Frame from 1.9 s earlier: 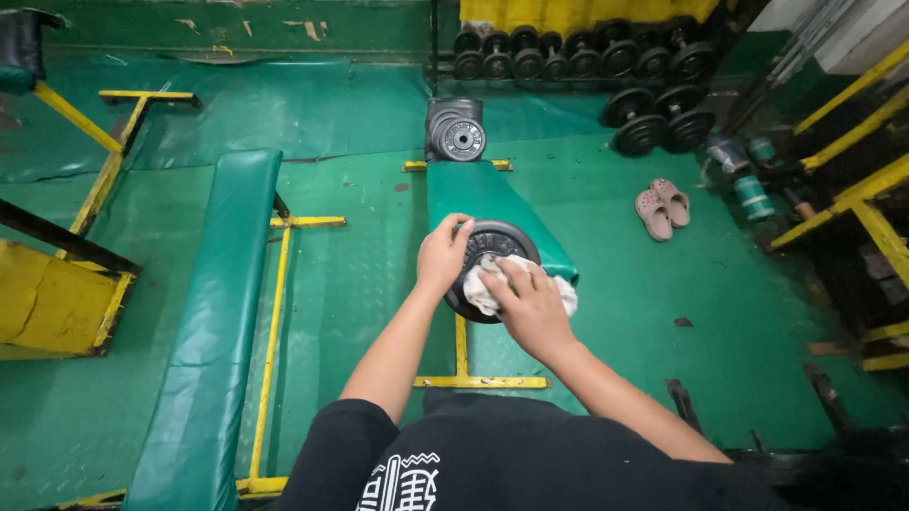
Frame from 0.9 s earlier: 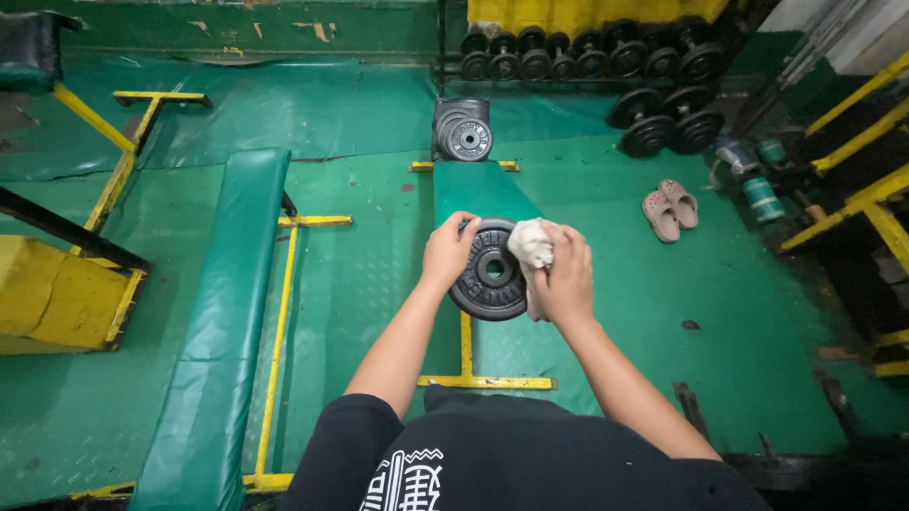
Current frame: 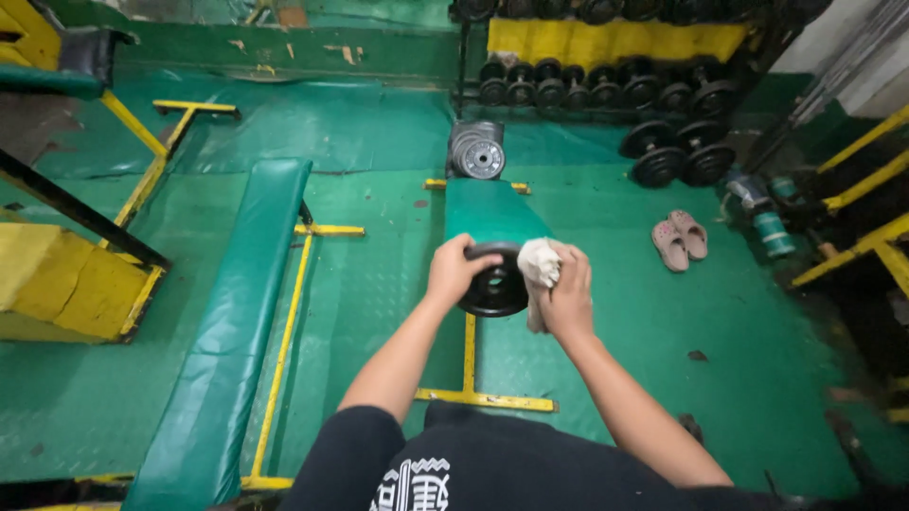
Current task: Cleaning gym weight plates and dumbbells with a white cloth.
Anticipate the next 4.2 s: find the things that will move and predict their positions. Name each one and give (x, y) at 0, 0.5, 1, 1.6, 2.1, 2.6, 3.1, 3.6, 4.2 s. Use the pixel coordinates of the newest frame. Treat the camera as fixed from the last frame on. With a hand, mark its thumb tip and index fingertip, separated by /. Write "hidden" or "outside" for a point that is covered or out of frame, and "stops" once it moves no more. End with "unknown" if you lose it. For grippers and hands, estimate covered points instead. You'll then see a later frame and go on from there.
small black weight plate: (494, 280) (422, 336) (389, 356) (413, 374) (476, 370) (639, 419) (706, 448) (733, 344) (879, 330)
white cloth: (538, 274) (510, 265) (507, 236) (497, 253) (506, 255) (506, 255) (506, 255) hidden hidden
left hand: (500, 260)/(468, 258) (433, 335)/(405, 325) (398, 361)/(372, 347) (420, 380)/(399, 358) (482, 378)/(461, 357) (660, 431)/(637, 396) (735, 436)/(716, 408) (760, 326)/(745, 323) (882, 301)/(892, 303)
right hand: (534, 275)/(559, 244) (529, 266)/(530, 234) (537, 223)/(535, 202) (504, 308)/(508, 288) (513, 402)/(517, 380) (609, 436)/(612, 408) (693, 480)/(699, 471) (741, 361)/(743, 365) outside

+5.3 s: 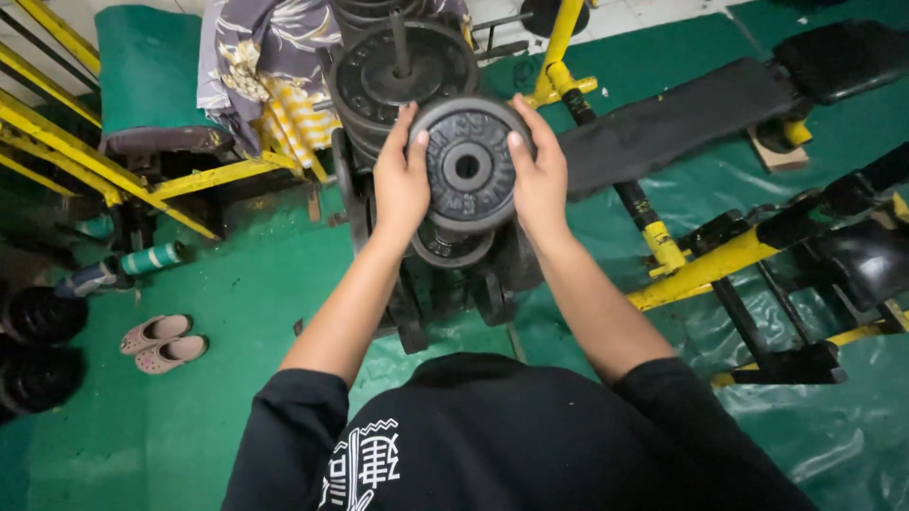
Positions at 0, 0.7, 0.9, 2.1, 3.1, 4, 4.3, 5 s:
small black weight plate: (467, 166) (455, 193) (455, 208) (455, 218) hidden hidden hidden hidden
left hand: (421, 134)/(411, 105) (419, 170)/(415, 155) (421, 186)/(418, 173) (424, 204)/(416, 189) outside outside outside outside
right hand: (511, 134)/(517, 102) (488, 170)/(487, 148) (485, 187)/(486, 168) (483, 210)/(486, 185) outside outside outside outside

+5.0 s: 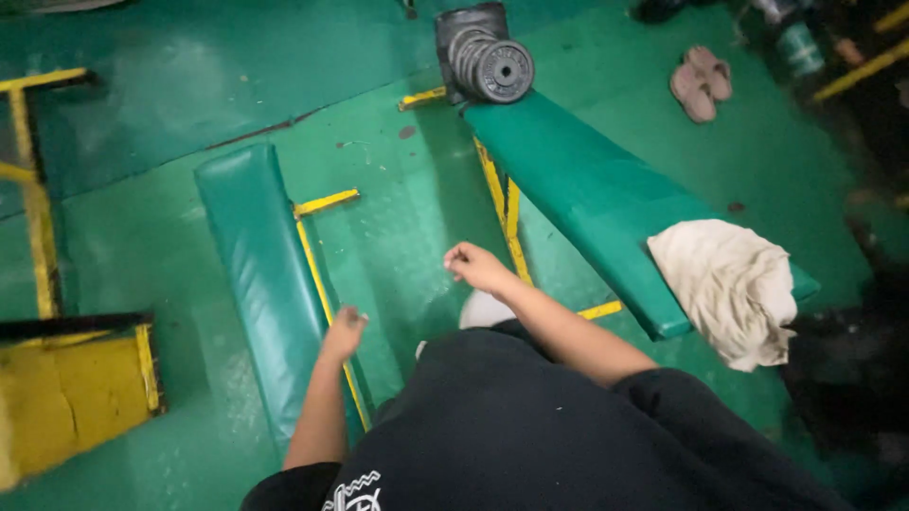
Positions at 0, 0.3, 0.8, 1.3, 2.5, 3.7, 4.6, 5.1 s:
white cloth: (727, 288) (727, 288) (727, 288) (727, 288) (727, 288) (727, 288) (866, 310) (783, 303)
black weight plate with white lettering: (504, 71) (504, 71) (503, 93) (494, 65) (384, 260) (626, 314) (701, 322) (702, 298)
left hand: (367, 315)/(355, 307) (373, 255)/(365, 248) (390, 150)/(386, 153) (413, 134)/(408, 138) (343, 253)/(336, 241) (604, 261)/(581, 270) (712, 286)/(663, 299) (729, 252)/(674, 259)
right hand: (445, 263)/(446, 260) (466, 165)/(467, 163) (499, 98)/(536, 91) (495, 80)/(506, 49) (390, 261)/(394, 240) (678, 344)/(692, 301) (843, 333)/(897, 302) (766, 336)/(794, 305)

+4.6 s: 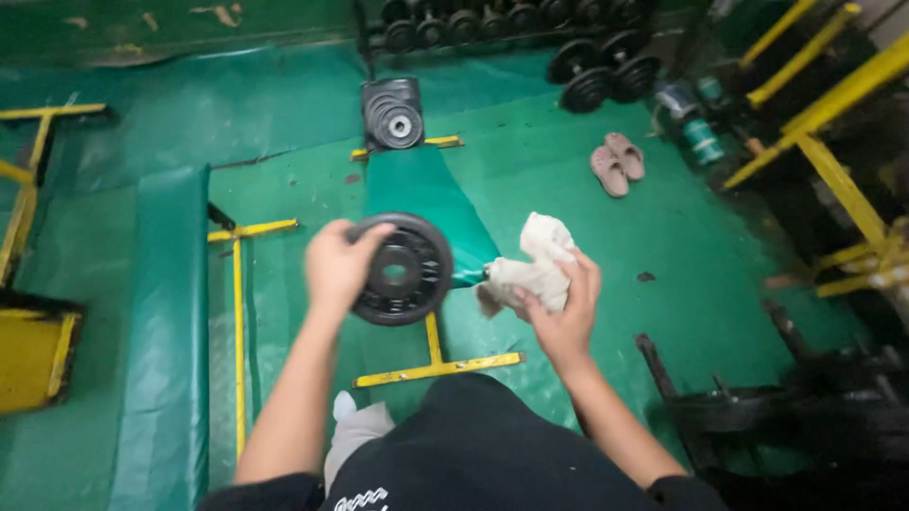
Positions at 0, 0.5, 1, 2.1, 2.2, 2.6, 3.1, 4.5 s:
white cloth: (531, 270) (459, 256) (453, 259) (414, 265) (414, 275) (418, 261) (421, 265) (452, 282)
black weight plate with white lettering: (395, 270) (435, 267) (428, 272) (431, 280) (431, 277) (433, 283) (426, 282) (430, 289)
left hand: (388, 229)/(362, 245) (442, 221)/(409, 229) (415, 246)/(396, 227) (391, 250)/(392, 229) (393, 250)/(394, 228) (393, 251)/(391, 229) (402, 257)/(393, 227) (397, 252)/(399, 236)
right hand: (517, 291)/(554, 262) (455, 291)/(459, 254) (446, 284)/(457, 254) (394, 290)/(407, 269) (403, 306)/(408, 281) (404, 273)/(412, 242) (409, 288)/(410, 260) (438, 299)/(444, 277)

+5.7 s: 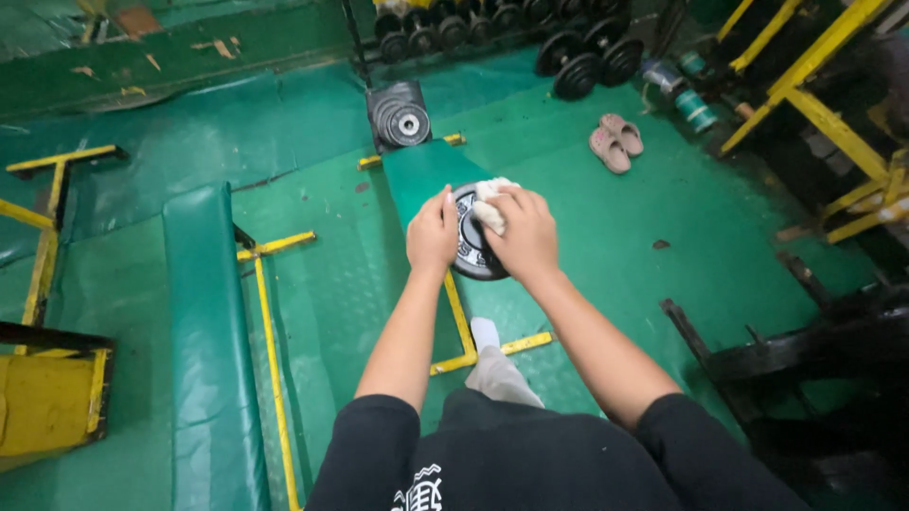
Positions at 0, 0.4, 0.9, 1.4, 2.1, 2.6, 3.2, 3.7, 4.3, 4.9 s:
white cloth: (493, 206) (512, 237) (485, 223) (480, 219) (509, 218) (521, 247) (486, 249) (503, 240) (509, 245) (505, 255)
right hand: (486, 223)/(493, 202) (510, 270)/(505, 243) (476, 265)/(478, 232) (471, 250)/(465, 217) (497, 232)/(495, 212) (508, 254)/(504, 234) (485, 276)/(480, 256) (485, 228)/(483, 209) (498, 255)/(503, 230) (491, 234)/(497, 221)

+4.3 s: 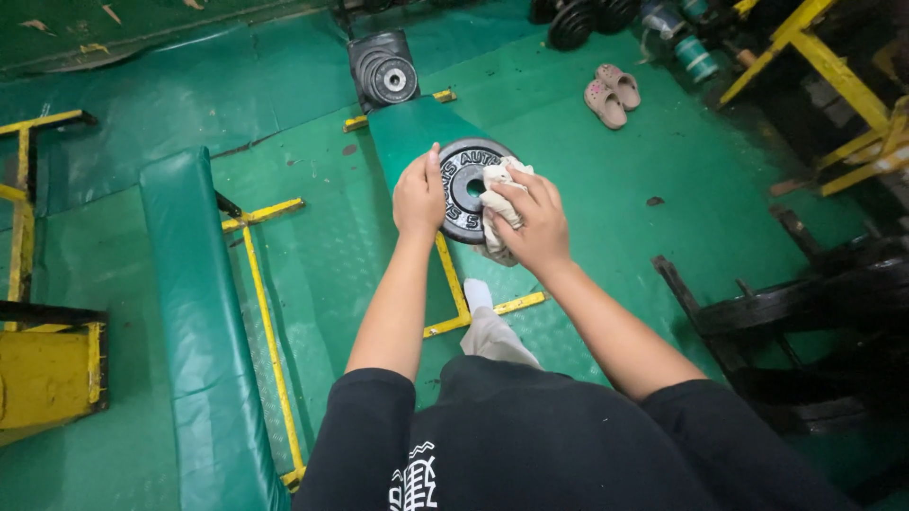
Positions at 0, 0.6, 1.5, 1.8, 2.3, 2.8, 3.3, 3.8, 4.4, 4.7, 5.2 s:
white cloth: (501, 203) (497, 214) (501, 210) (507, 209) (532, 202) (516, 187) (504, 179) (540, 192) (526, 213) (531, 201) (541, 209)
right hand: (490, 213)/(495, 187) (483, 191)/(488, 178) (490, 205)/(488, 184) (492, 209)/(488, 187) (516, 197)/(513, 173) (481, 165)/(477, 145) (475, 169)/(467, 147) (527, 193)/(516, 176) (507, 241)/(507, 205) (500, 245)/(501, 208) (488, 253)/(466, 196)

